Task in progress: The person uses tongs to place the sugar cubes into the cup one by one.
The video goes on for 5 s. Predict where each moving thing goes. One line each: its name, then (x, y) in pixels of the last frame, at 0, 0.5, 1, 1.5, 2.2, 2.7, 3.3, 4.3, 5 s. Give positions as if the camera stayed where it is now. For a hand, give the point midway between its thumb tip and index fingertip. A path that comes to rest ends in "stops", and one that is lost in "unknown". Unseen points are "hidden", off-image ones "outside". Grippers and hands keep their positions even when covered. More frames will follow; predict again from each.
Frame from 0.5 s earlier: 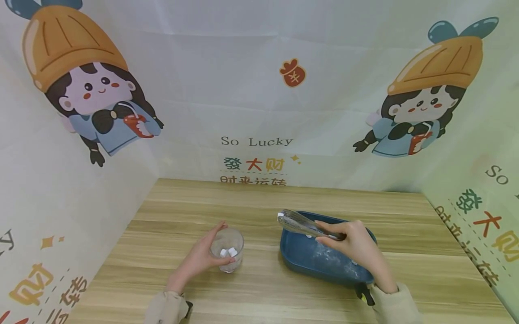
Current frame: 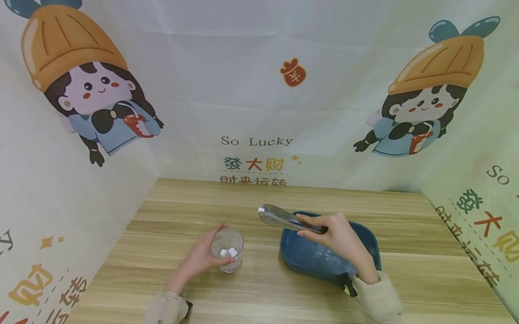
metal tongs: (288, 221) (269, 223) (261, 226) (253, 231) (248, 238) (248, 237) (255, 237) (278, 238) (306, 232)
white sugar cube: (261, 210) (242, 217) (234, 223) (228, 229) hidden hidden hidden hidden hidden
right hand: (288, 221) (271, 223) (263, 225) (256, 228) (251, 234) (252, 231) (257, 232) (280, 235) (304, 231)

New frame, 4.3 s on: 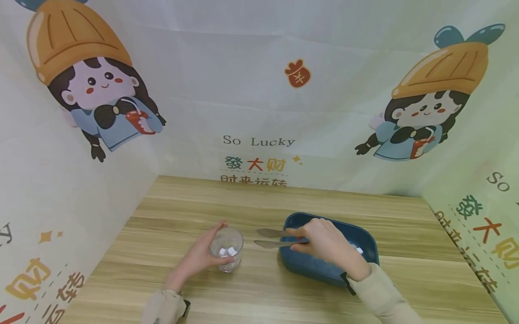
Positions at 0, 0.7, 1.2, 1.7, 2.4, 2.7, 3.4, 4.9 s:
metal tongs: (278, 238) (306, 233) (320, 236) (332, 239) (345, 242) (352, 241) (364, 242) (364, 249)
right hand: (280, 235) (304, 232) (318, 235) (330, 238) (346, 244) (350, 242) (360, 240) (355, 237)

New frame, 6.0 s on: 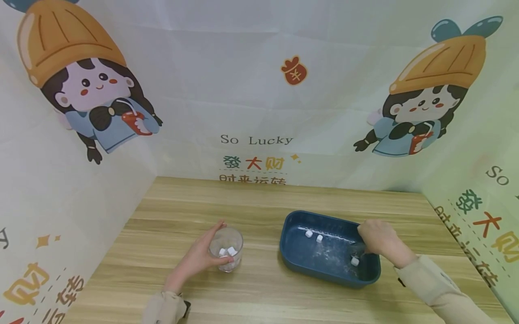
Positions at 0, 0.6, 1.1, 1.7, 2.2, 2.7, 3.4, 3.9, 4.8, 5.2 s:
metal tongs: (359, 249) (352, 250) (343, 244) (334, 238) (321, 229) (305, 219) (287, 212) (272, 210) (252, 217) (245, 223)
white sugar cube: hidden hidden hidden (312, 239) (296, 229) (278, 219) (262, 215) (252, 216) hidden hidden
right hand: (352, 242) (349, 243) (340, 244) (331, 237) (318, 229) (304, 218) (287, 212) (273, 212) (260, 219) (253, 222)

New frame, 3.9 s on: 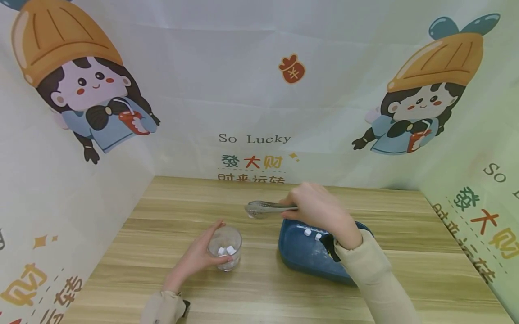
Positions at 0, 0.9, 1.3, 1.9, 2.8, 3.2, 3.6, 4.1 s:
metal tongs: (270, 209) (251, 216) (243, 223) (240, 227) (252, 231) (260, 231) (265, 233) (268, 232)
right hand: (271, 211) (259, 218) (251, 221) (252, 225) (261, 230) (269, 232) stops

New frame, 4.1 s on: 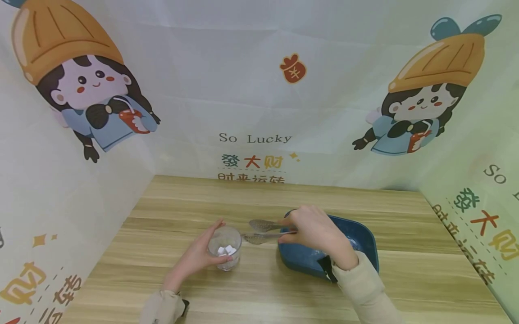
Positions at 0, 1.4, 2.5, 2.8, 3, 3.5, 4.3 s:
metal tongs: (268, 232) (306, 229) (358, 236) (362, 240) (364, 245) (367, 255) (366, 259)
right hand: (271, 230) (303, 228) (351, 235) (355, 240) (356, 245) (361, 254) (364, 258)

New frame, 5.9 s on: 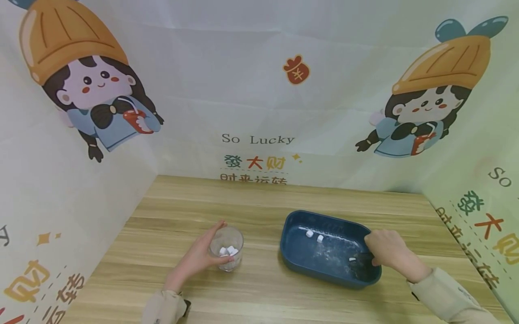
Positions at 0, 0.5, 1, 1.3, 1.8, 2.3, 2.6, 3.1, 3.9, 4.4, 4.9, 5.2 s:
metal tongs: (363, 263) (361, 262) (360, 258) (357, 254) (353, 248) (348, 242) (344, 240) (337, 235) (324, 215) (315, 203) (295, 195) (283, 198)
white sugar cube: (352, 259) (351, 258) (347, 256) (343, 252) (333, 242) (322, 232) (317, 229) (311, 222) (295, 198) (286, 188) (266, 187) (256, 193)
right hand: (361, 254) (359, 254) (357, 252) (354, 251) (348, 247) (341, 241) (338, 239) (333, 235) (321, 218) (313, 205) (295, 198) (284, 199)

